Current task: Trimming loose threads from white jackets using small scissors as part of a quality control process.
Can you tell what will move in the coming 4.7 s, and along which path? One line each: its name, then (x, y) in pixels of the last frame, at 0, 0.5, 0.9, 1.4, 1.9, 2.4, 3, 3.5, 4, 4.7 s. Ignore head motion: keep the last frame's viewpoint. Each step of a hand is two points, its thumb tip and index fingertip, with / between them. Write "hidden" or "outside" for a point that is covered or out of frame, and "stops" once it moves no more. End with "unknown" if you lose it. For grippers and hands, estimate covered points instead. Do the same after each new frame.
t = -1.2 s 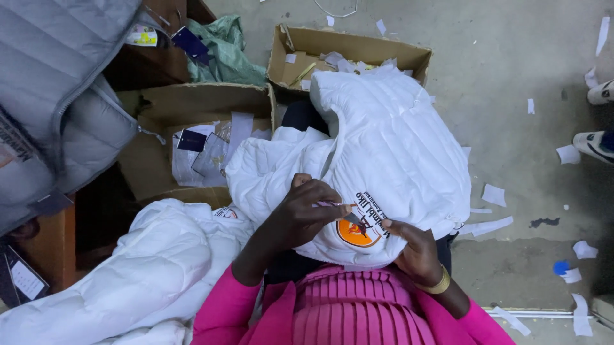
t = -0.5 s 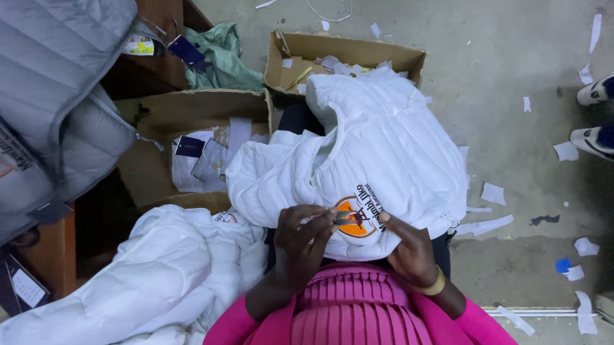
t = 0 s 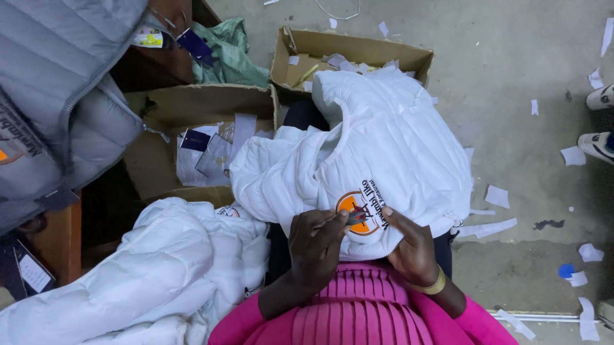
right hand: (376, 240)/(386, 212) (373, 223)/(369, 205) (367, 234)/(375, 205) (376, 210)/(367, 199) (373, 217)/(370, 204) (376, 228)/(373, 206) (380, 225)/(377, 204) (386, 221)/(382, 201) (390, 220)/(384, 201) (392, 217)/(385, 199)

